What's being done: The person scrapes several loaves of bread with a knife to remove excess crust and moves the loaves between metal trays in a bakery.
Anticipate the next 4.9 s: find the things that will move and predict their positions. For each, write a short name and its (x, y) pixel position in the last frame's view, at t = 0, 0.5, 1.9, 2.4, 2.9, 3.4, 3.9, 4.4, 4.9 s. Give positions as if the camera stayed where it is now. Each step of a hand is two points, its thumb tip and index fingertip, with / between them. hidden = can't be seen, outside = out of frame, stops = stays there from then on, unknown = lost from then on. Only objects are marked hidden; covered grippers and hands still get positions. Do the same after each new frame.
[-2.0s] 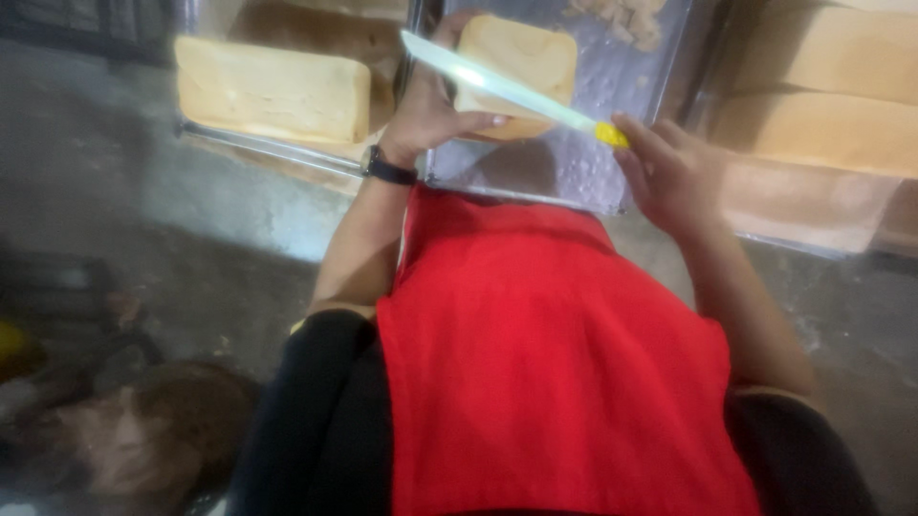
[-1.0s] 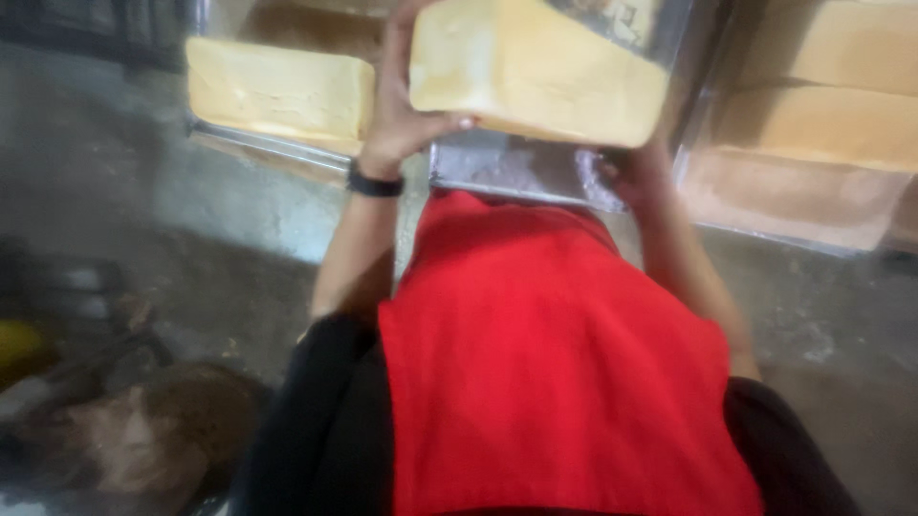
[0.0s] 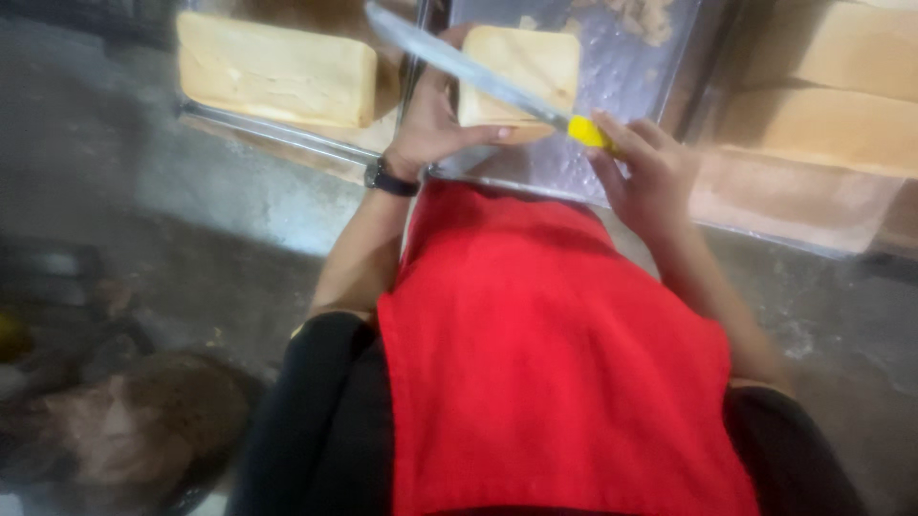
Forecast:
long knife with yellow and green handle: (516, 96) (564, 119) (612, 77) (507, 130) (541, 140) (631, 63) (550, 38) (671, 50) (626, 46)
pale rectangular bread loaf: (519, 82) (508, 84) (501, 86) (517, 89) (512, 92) (514, 79) (498, 78) (430, 95) (428, 104)
left hand: (509, 135)/(476, 27) (497, 130)/(470, 31) (430, 33)/(499, 22) (457, 19)/(529, 15) (447, 17)/(514, 11) (458, 15)/(515, 12) (435, 27)/(485, 19) (414, 28)/(477, 16) (440, 24)/(495, 12)
right hand: (593, 151)/(599, 115) (626, 157)/(634, 126) (612, 111)/(608, 87) (590, 166)/(591, 132) (601, 169)/(605, 136) (618, 116)/(621, 90) (528, 88)/(527, 93) (619, 100)/(633, 81) (603, 113)/(604, 92)

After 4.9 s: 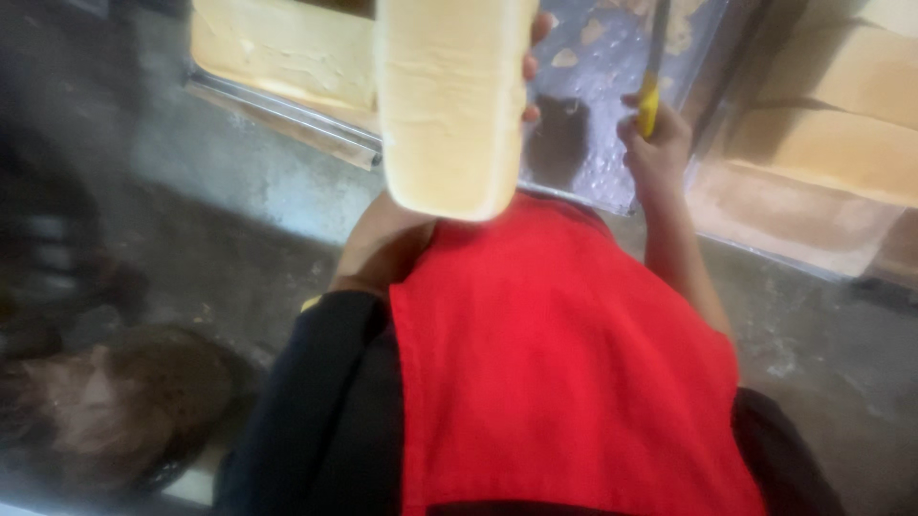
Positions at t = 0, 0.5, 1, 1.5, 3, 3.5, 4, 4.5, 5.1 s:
long knife with yellow and green handle: (656, 57) (683, 37) (641, 24) (581, 85) (642, 154) stops
pale rectangular bread loaf: (453, 97) (582, 91) (518, 99) (496, 88) (863, 311) (896, 338) outside (902, 290) (902, 290)
left hand: (476, 17)/(530, 10) (498, 38)/(497, 1) (462, 28)/(533, 22) (469, 44)/(505, 38) (681, 276)/(759, 240) (774, 251)/(746, 257) (760, 272)/(732, 225) (686, 205)/(684, 173) (428, 205)/(421, 185)
right hand: (625, 123)/(628, 101) (640, 72)/(611, 51) (581, 67)/(571, 43) (602, 143)/(611, 127) (862, 347)/(857, 297) (915, 388)/(884, 355) (893, 320)/outside outside (433, 173)/(404, 104)

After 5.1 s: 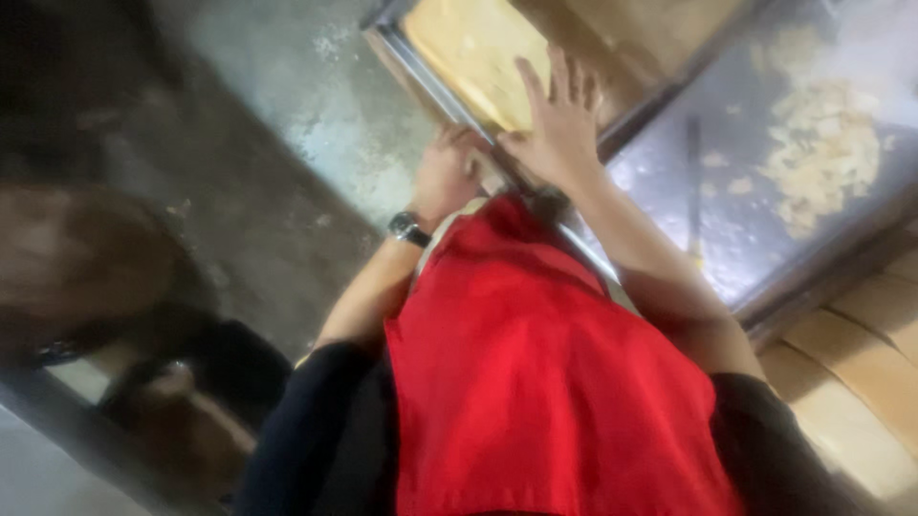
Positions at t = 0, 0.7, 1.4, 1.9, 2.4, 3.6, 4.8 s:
golden rectangular bread loaf: (488, 57) (639, 43) (783, 253) (764, 237) stops
paper-lined metal tray of pale loaves: hidden hidden hidden hidden outside (499, 87) (559, 40)
left hand: (478, 167)/(483, 145) (503, 149)/(486, 104) (529, 147)/(504, 108) outside outside (411, 211)/(422, 186) (338, 170)/(301, 124)
right hand: (504, 139)/(521, 60) (653, 91)/(693, 9) (692, 158)/(700, 116) (647, 58)/(656, 25) (652, 56)/(667, 22) (626, 50)/(653, 15) (669, 102)/(695, 62)

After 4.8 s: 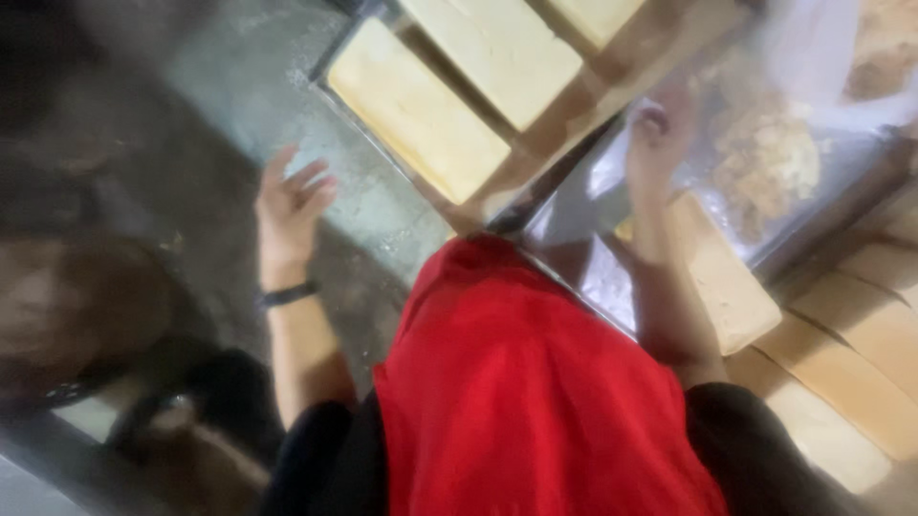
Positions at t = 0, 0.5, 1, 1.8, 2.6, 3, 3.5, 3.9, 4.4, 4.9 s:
long knife with yellow and green handle: (682, 278) (682, 278) (682, 278) (689, 217) (683, 249) (667, 246) (673, 240) (733, 292) (674, 265) (699, 275)
golden rectangular bread loaf: (710, 275) (710, 275) (763, 283) (618, 217) (687, 232) (682, 231) (672, 224) (654, 218) (644, 210) (635, 200)
left hand: (328, 193)/(294, 151) (450, 150)/(430, 87) (643, 249)/(682, 181) (583, 248)/(609, 150) (644, 257)/(692, 175) (639, 255)/(689, 175) (634, 245)/(675, 158) (616, 240)/(654, 158) (607, 230)/(646, 150) (604, 217)/(638, 134)
right hand: (647, 124)/(668, 88) (691, 245)/(740, 210) (716, 311)/(808, 264) (675, 267)/(681, 259) (702, 304)/(716, 290) (691, 303)/(704, 288) (703, 295)/(702, 298) (724, 314)/(733, 301) (700, 315)/(703, 310) (722, 322)/(721, 323)

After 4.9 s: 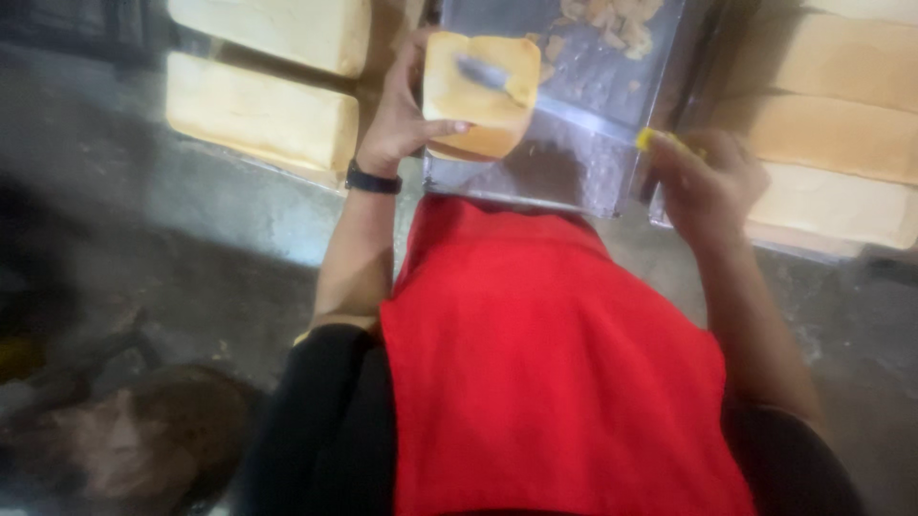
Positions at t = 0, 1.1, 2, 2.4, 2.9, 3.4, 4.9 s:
long knife with yellow and green handle: (588, 119) (608, 93) (686, 70) (604, 90) (524, 97) (609, 78) (623, 75)
golden rectangular bread loaf: (480, 95) (485, 101) (562, 132) (519, 109) (536, 107) (516, 92) (502, 93)
left hand: (470, 129)/(446, 35) (470, 142)/(456, 50) (505, 169)/(477, 65) (513, 161)/(486, 60) (529, 153)/(497, 61) (511, 147)/(477, 46) (472, 49)/outside
right hand: (659, 146)/(657, 148) (683, 154)/(675, 141) (644, 120)/(640, 101) (607, 115)/(607, 89) (609, 145)/(606, 122) (669, 154)/(677, 132) (598, 128)/(608, 94)

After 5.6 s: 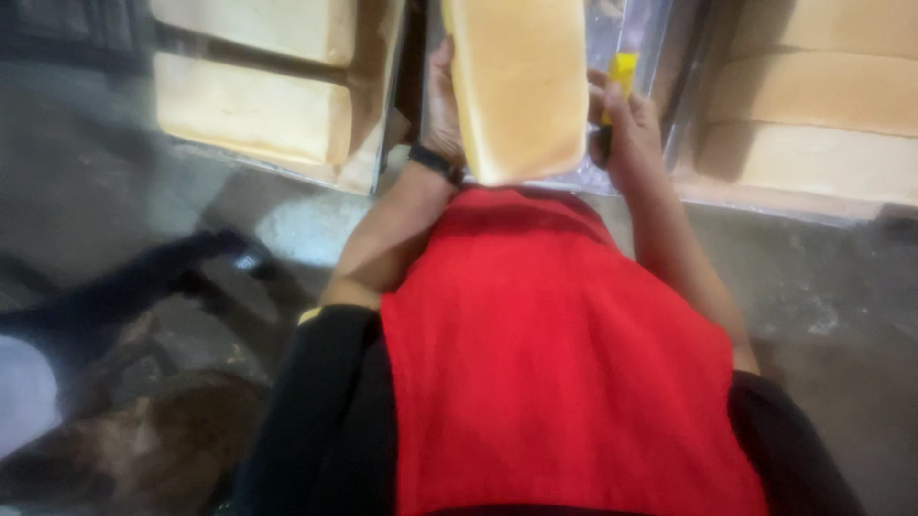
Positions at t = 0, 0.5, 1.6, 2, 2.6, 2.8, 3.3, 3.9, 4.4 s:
long knife with yellow and green handle: (628, 40) (631, 36) (650, 46) (656, 49) (619, 150) (617, 150) (653, 159) (611, 150) (598, 132)
golden rectangular bread loaf: (519, 83) (522, 85) (558, 98) (526, 85) (473, 74) (476, 77) (471, 69) (470, 71) (462, 67)
left hand: (447, 41)/(511, 27) (464, 54)/(511, 40) (473, 43)/(533, 33) (437, 40)/(512, 25) (376, 28)/(452, 6) (377, 29)/(454, 7) (377, 31)/(446, 2) (378, 33)/(440, 6) (372, 38)/(433, 5)
right hand: (612, 88)/(591, 79) (617, 87)/(608, 70) (586, 84)/(579, 63) (645, 90)/(637, 70) (680, 181)/(685, 160) (680, 180)/(686, 160) (652, 177)/(656, 159) (677, 180)/(683, 163) (634, 186)/(642, 165)

